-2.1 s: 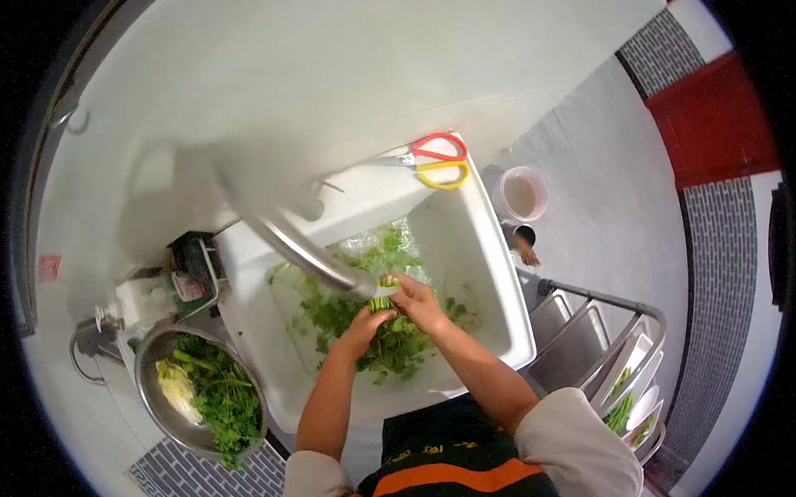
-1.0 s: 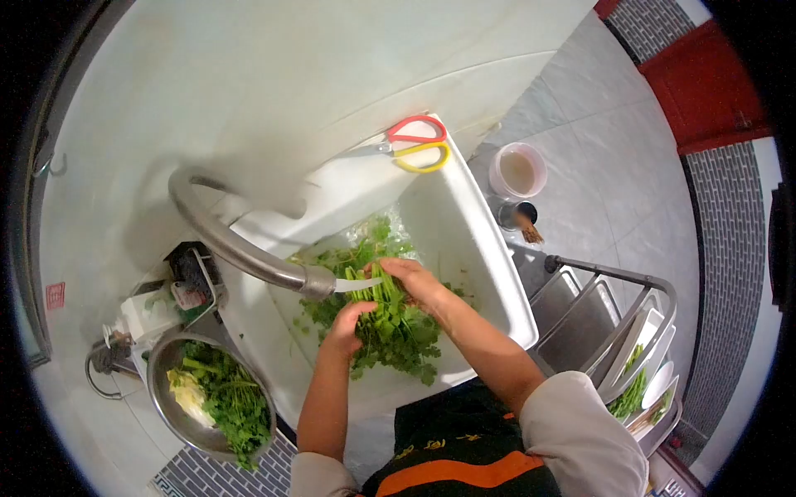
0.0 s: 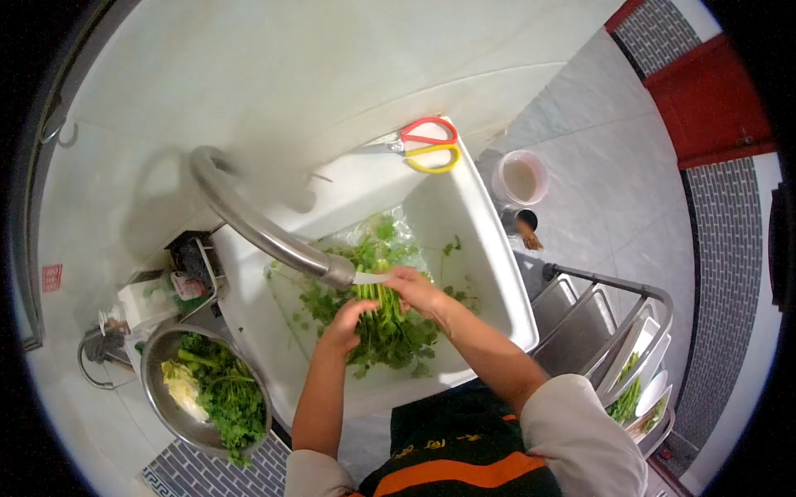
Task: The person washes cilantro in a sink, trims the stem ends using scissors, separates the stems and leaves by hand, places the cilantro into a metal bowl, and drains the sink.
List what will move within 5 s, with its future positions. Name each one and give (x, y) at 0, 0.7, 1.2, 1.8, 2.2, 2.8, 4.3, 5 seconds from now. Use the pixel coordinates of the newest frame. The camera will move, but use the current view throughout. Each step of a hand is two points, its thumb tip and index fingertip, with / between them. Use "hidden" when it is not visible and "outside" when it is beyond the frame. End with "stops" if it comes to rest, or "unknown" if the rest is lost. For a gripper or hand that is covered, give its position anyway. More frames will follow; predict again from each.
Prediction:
large cilantro bunch: (388, 318) (386, 314) (388, 308) (387, 288) (386, 296) (385, 309) (382, 305) (389, 354)
left hand: (375, 300)/(376, 295) (371, 285)/(374, 290) (381, 303)/(377, 300) (368, 300)/(364, 291) (366, 290)/(363, 282) (311, 287)/(311, 281) (379, 338)/(371, 310) (349, 332)/(324, 280)
right hand: (379, 281)/(377, 282) (378, 283)/(370, 270) (375, 279)/(363, 274) (396, 234)/(380, 235) (391, 247)/(377, 248) (370, 302)/(361, 272) (377, 251)/(367, 260) (369, 319)/(361, 316)

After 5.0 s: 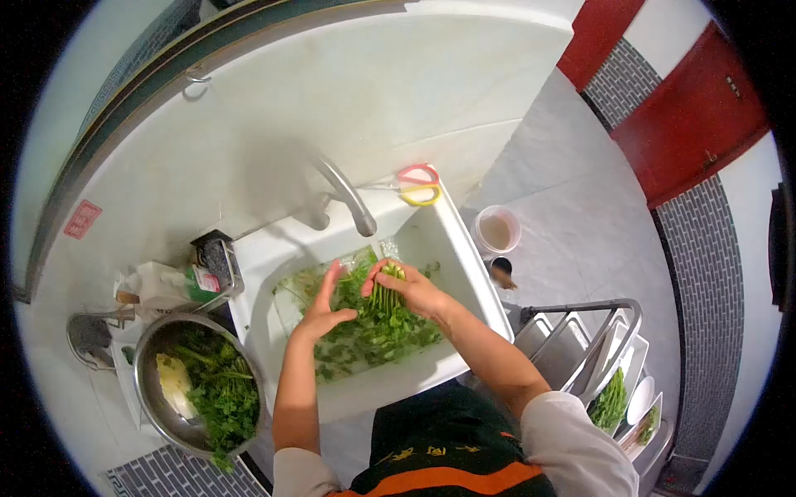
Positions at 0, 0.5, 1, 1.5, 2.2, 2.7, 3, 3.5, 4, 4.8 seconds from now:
large cilantro bunch: (391, 311) (364, 311) (368, 302) (379, 298) (383, 306) (379, 304) (378, 308) (376, 318) (392, 316) (381, 320)
left hand: (355, 310)/(339, 266) (379, 311)/(381, 291) (378, 298)/(383, 290) (384, 284)/(383, 277) (381, 287)/(381, 284) (373, 278)/(376, 277) (291, 279)/(302, 276) (203, 378)/(181, 361) (399, 298)/(395, 283) (388, 304)/(383, 278)
right hand: (377, 279)/(371, 280) (379, 275)/(377, 262) (395, 262)/(397, 252) (398, 259)/(384, 256) (394, 265)/(387, 264) (391, 262)/(387, 259) (382, 265)/(378, 259) (377, 264)/(374, 260) (413, 258)/(389, 254) (380, 274)/(382, 271)

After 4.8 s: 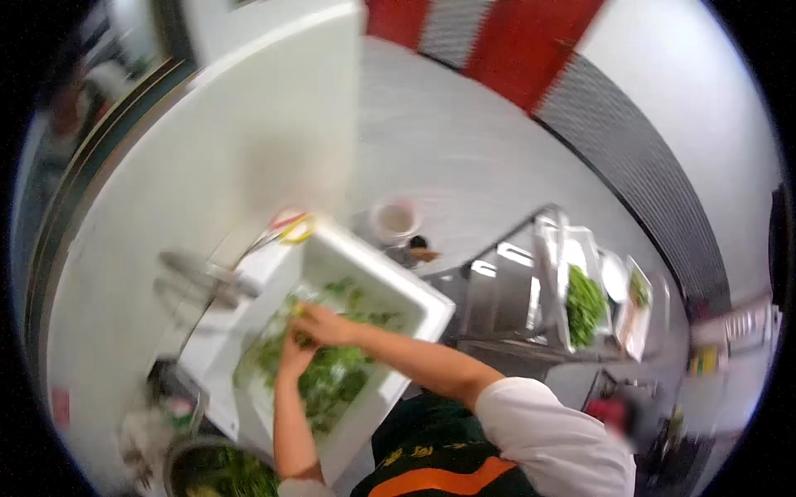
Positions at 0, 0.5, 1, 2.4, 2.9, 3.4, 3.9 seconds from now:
large cilantro bunch: (321, 358) (360, 365) (629, 306) hidden hidden hidden hidden
left hand: (320, 341)/(305, 321) (292, 340)/(284, 321) (281, 340)/(274, 332) (290, 383)/(282, 378) (288, 363)/(278, 356) (308, 389)/(304, 378) (295, 379)/(287, 384)
right hand: (291, 322)/(294, 318) (352, 330)/(354, 322) (638, 284)/(626, 288) (231, 274)/(231, 275) (331, 353)/(320, 358) (312, 346)/(309, 342) (278, 345)/(276, 336)

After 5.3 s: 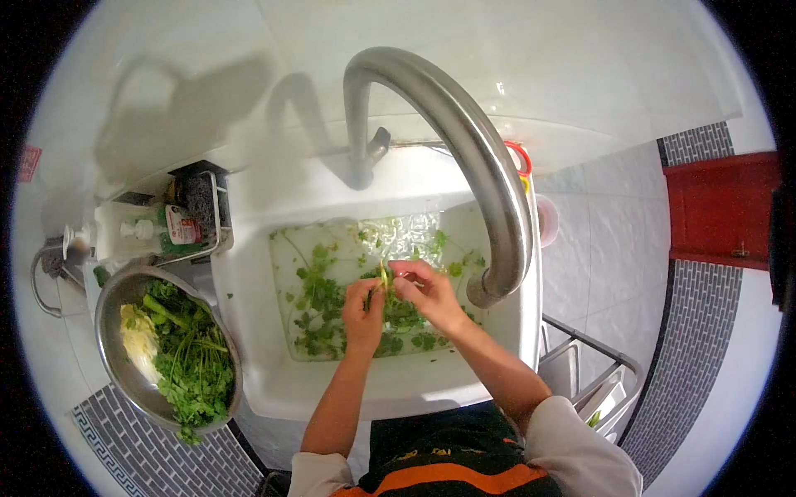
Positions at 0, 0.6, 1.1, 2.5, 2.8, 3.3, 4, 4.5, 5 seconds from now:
handful of loose cilantro sprigs: (386, 298) (377, 289) (372, 292) (387, 322) (390, 325) (365, 308) (380, 299) (376, 315) (294, 365)
left hand: (379, 291)/(378, 283) (389, 326)/(389, 313) (379, 332)/(378, 330) (386, 330)/(383, 314) (382, 334)/(382, 318) (334, 335)/(339, 306) (397, 328)/(396, 321) (388, 356)/(386, 355) (274, 363)/(277, 361)
right hand: (400, 286)/(395, 267) (403, 325)/(397, 316) (386, 328)/(387, 323) (411, 350)/(412, 340) (422, 326)/(423, 325) (428, 308)/(422, 305) (420, 323)/(412, 311) (396, 350)/(396, 346) (378, 315)/(361, 294)

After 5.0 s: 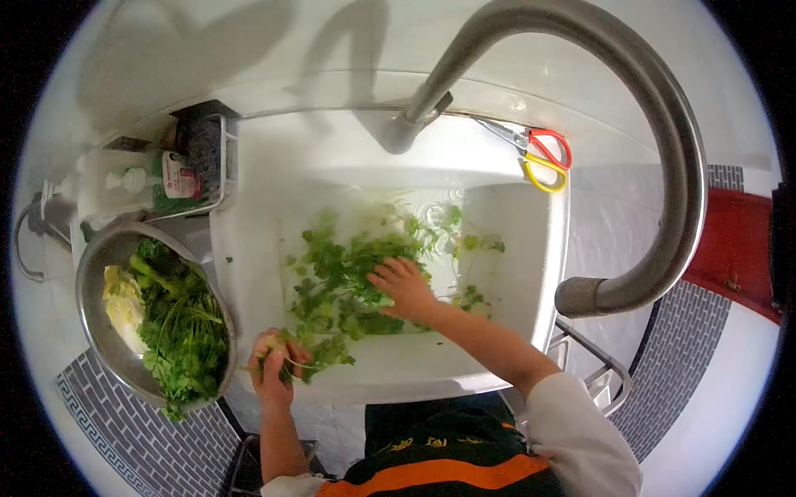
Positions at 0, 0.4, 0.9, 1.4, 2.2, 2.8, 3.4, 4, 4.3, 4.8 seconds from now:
handful of loose cilantro sprigs: (306, 350) (305, 347) (382, 312) (346, 318) (355, 330) (177, 368) (187, 358) stops
small clump of cilantro sprigs: (323, 267) (323, 267) (323, 267) (323, 267) (323, 267) (323, 267) (331, 289) (377, 318) (401, 300) (376, 290)
left hand: (283, 346)/(286, 345) (297, 330)/(302, 320) (365, 305)/(365, 302) (317, 319)/(309, 303) (358, 337)/(344, 310) (179, 349)/(154, 313) (192, 355)/(148, 306) (336, 280)/(317, 256) (322, 285)/(310, 271) (389, 336)/(373, 310)
right hand: (389, 292)/(374, 267) (407, 289)/(403, 274) (399, 322)/(398, 300) (414, 300)/(411, 292) (366, 323)/(362, 308) (401, 285)/(403, 273) (364, 292)/(354, 275) (400, 329)/(397, 311) (406, 311)/(406, 294) (379, 309)/(387, 285)

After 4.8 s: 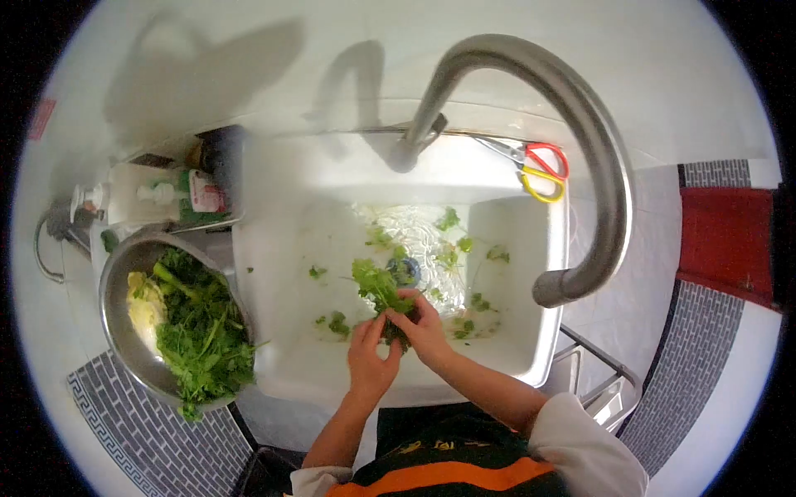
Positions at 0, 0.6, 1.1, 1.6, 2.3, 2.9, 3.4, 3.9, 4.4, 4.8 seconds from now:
small clump of cilantro sprigs: (386, 298) (365, 335) (245, 359) (216, 362) stops
cilantro leaf scraps: (450, 256) (450, 256) (453, 248) (445, 251) (379, 263) (358, 311) (426, 332) (354, 344) (341, 341) (341, 333)
left hand: (397, 341)/(383, 316) (369, 335)/(357, 321) (233, 371)/(217, 354) (175, 374)/(160, 344) (368, 267)/(368, 247) (354, 318)/(335, 304) (425, 300)/(418, 304) (357, 338)/(352, 329) (339, 331)/(335, 321) (338, 322)/(337, 314)
right hand: (388, 315)/(396, 293) (436, 296)/(430, 273) (475, 265)/(475, 252) (466, 249)/(476, 225) (390, 273)/(377, 257) (447, 269)/(439, 256) (428, 311)/(426, 302) (445, 260)/(453, 241) (371, 301)/(375, 284) (335, 328)/(336, 305)

